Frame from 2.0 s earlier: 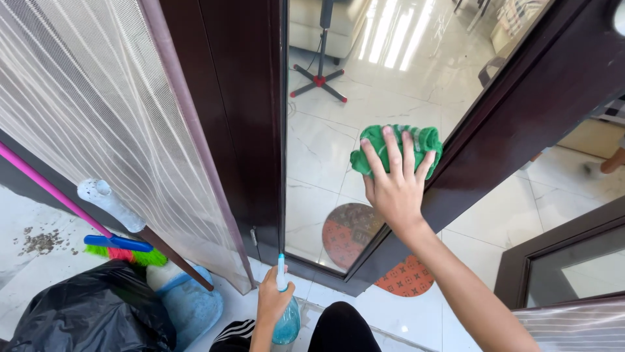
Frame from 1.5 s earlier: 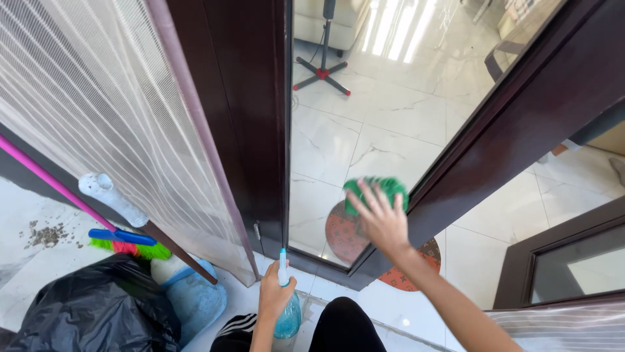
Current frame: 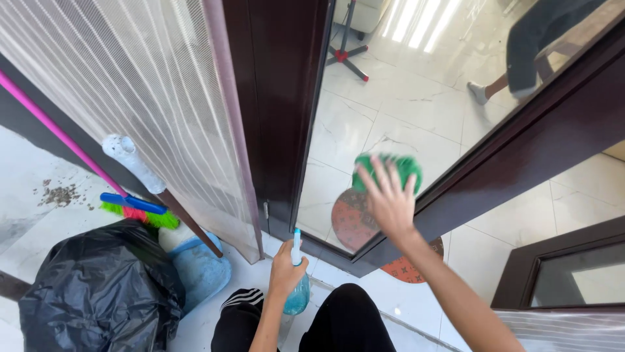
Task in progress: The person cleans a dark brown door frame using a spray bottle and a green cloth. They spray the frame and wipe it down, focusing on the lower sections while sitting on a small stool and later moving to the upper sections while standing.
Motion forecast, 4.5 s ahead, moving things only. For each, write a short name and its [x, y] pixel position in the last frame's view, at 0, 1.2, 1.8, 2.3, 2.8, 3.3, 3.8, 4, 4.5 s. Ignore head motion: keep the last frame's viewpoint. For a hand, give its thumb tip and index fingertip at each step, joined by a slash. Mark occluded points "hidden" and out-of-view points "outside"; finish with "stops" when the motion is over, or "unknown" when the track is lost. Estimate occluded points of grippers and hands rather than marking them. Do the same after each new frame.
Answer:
green cleaning cloth: [387, 172] [323, 195] [363, 201] [354, 265] [408, 264] [419, 276] [468, 119] [395, 125] [418, 110]
blue spray bottle: [297, 285] [290, 281] [297, 281] [348, 286] [405, 240] [365, 300] [359, 320] [350, 326] [339, 334]
left hand: [303, 257]/[297, 240] [297, 254]/[291, 238] [305, 253]/[299, 236] [368, 250]/[367, 222] [439, 215]/[442, 199] [380, 273]/[382, 251] [372, 288]/[371, 263] [363, 292]/[361, 269] [350, 301]/[348, 276]
right hand: [373, 191]/[361, 166] [331, 212]/[308, 197] [368, 224]/[345, 210] [359, 251]/[349, 240] [432, 262]/[408, 240] [441, 273]/[426, 257] [420, 143]/[433, 117] [385, 155]/[360, 129] [394, 139]/[378, 107]

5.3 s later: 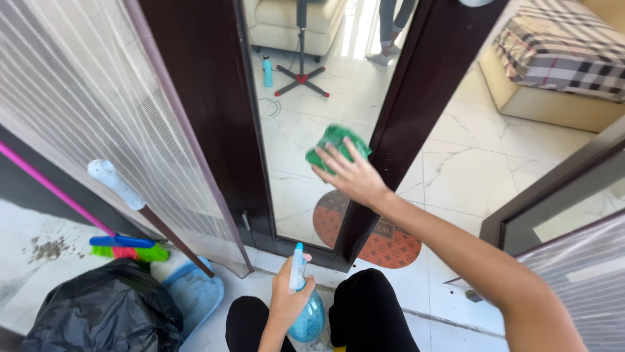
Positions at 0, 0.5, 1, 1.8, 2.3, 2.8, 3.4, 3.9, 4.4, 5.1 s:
green cleaning cloth: [337, 148] [380, 156] [431, 52] [416, 87] [381, 183] [385, 181] [372, 201] [367, 196] [359, 202] [354, 220]
blue spray bottle: [305, 307] [313, 307] [311, 290] [299, 283] [297, 284] [298, 282] [297, 284] [298, 276] [295, 277] [297, 291]
left hand: [312, 278]/[308, 258] [324, 277]/[320, 256] [318, 268]/[316, 248] [306, 261]/[305, 244] [300, 262]/[297, 245] [300, 264]/[296, 245] [301, 262]/[297, 246] [300, 266]/[296, 249] stops
right hand: [343, 178]/[312, 163] [366, 185]/[352, 161] [390, 94]/[386, 59] [384, 120]/[381, 91] [358, 194]/[361, 177] [367, 193]/[371, 175] [354, 209]/[361, 193] [353, 205]/[354, 190] [352, 204]/[369, 197] [350, 218]/[365, 217]

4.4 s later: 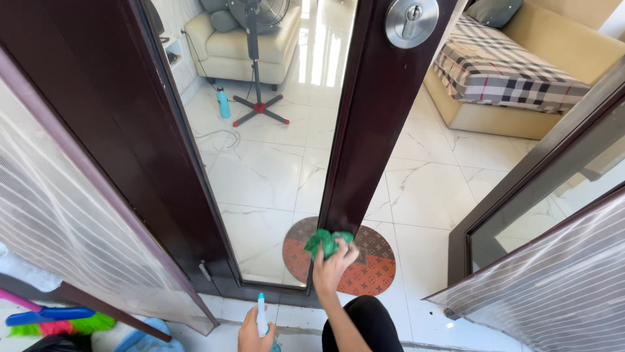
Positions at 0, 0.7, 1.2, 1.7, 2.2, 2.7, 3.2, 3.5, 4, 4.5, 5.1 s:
green cleaning cloth: [327, 242] [325, 260] [330, 241] [325, 260] [323, 281] [325, 282] [348, 253] [320, 177] [296, 264] [300, 272] [302, 241]
blue spray bottle: [267, 332] outside outside outside outside [272, 345] [275, 349] [285, 303] [259, 343] outside outside
left hand: [270, 321]/[263, 303] [272, 326]/[264, 306] [271, 327]/[263, 308] [274, 326]/[266, 307] [273, 328]/[267, 309] [276, 338]/[270, 317] [280, 320]/[275, 301] [292, 285]/[282, 268] [260, 310]/[252, 296] [258, 325]/[250, 314] [258, 328]/[248, 317]
right hand: [320, 244]/[337, 236] [320, 259]/[335, 256] [323, 243]/[338, 238] [332, 258]/[344, 260] [331, 274]/[340, 276] [340, 271]/[334, 262] [363, 250]/[362, 243] [306, 202]/[314, 183] [302, 278]/[289, 268] [309, 283]/[296, 273] [308, 263]/[296, 253]

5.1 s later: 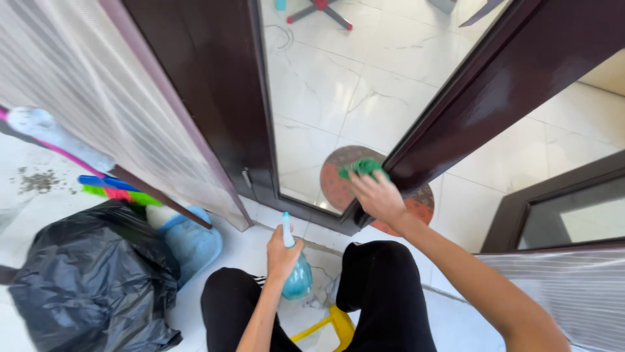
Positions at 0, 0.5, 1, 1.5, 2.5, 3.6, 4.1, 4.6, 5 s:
green cleaning cloth: [362, 170] [353, 137] [318, 176] [294, 166] [327, 205] [302, 134] [354, 150] [329, 171] [261, 160]
blue spray bottle: [296, 269] [297, 266] [302, 261] [296, 264] [294, 259] [291, 249] [290, 265] [284, 265] [282, 264]
left hand: [299, 241]/[291, 228] [302, 238]/[295, 224] [305, 239]/[298, 222] [297, 238]/[286, 220] [299, 234]/[290, 216] [294, 232]/[285, 216] [294, 238]/[284, 221] [286, 238]/[278, 223] [284, 239]/[273, 222]
right hand: [364, 195]/[353, 181] [344, 164]/[329, 141] [332, 196]/[313, 181] [303, 185]/[287, 172] [341, 218]/[331, 210] [310, 160]/[290, 145] [358, 181]/[340, 169] [333, 192]/[318, 180] [273, 180]/[255, 169]

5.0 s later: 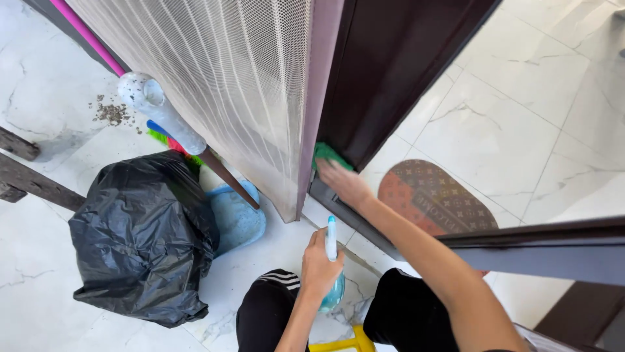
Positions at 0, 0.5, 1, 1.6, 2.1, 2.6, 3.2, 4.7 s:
green cleaning cloth: [330, 157] [323, 178] [334, 167] [344, 148] [344, 156] [324, 184] [347, 196] [422, 213]
blue spray bottle: [332, 279] [327, 282] [298, 309] [318, 259] [308, 241] [287, 223] [307, 236] [349, 261]
left hand: [340, 252]/[331, 230] [332, 257]/[322, 236] [304, 272]/[292, 252] [326, 232]/[317, 214] [314, 215]/[303, 183] [301, 210]/[291, 173] [324, 220]/[317, 199] [361, 234]/[356, 217]
right hand: [337, 182]/[321, 166] [330, 202]/[318, 190] [337, 188]/[326, 175] [348, 165]/[333, 152] [348, 170]/[337, 160] [327, 203]/[321, 194] [357, 217]/[350, 209] [418, 232]/[410, 218]

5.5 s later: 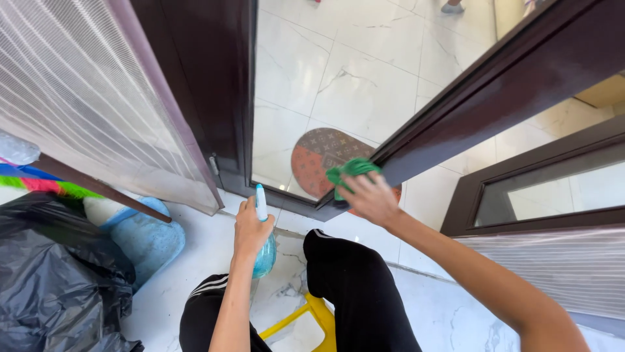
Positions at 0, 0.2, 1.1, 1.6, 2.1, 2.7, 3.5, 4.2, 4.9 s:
green cleaning cloth: [353, 174] [437, 153] [350, 207] [334, 210] [314, 203] [271, 160] [280, 190] [268, 162] [306, 199]
blue spray bottle: [263, 244] [280, 241] [291, 252] [278, 255] [277, 254] [269, 251] [268, 245] stops
left hand: [270, 215]/[261, 203] [290, 214]/[283, 196] [300, 229]/[295, 209] [286, 233]/[279, 213] [289, 235]/[281, 216] [279, 232]/[270, 213] [282, 228]/[273, 210] stops
right hand: [356, 195]/[344, 184] [404, 174]/[403, 159] [351, 220]/[340, 210] [331, 222]/[327, 216] [314, 218]/[311, 211] [282, 186]/[274, 181] [286, 206]/[273, 198] [269, 182]/[258, 173] [307, 212]/[300, 206]

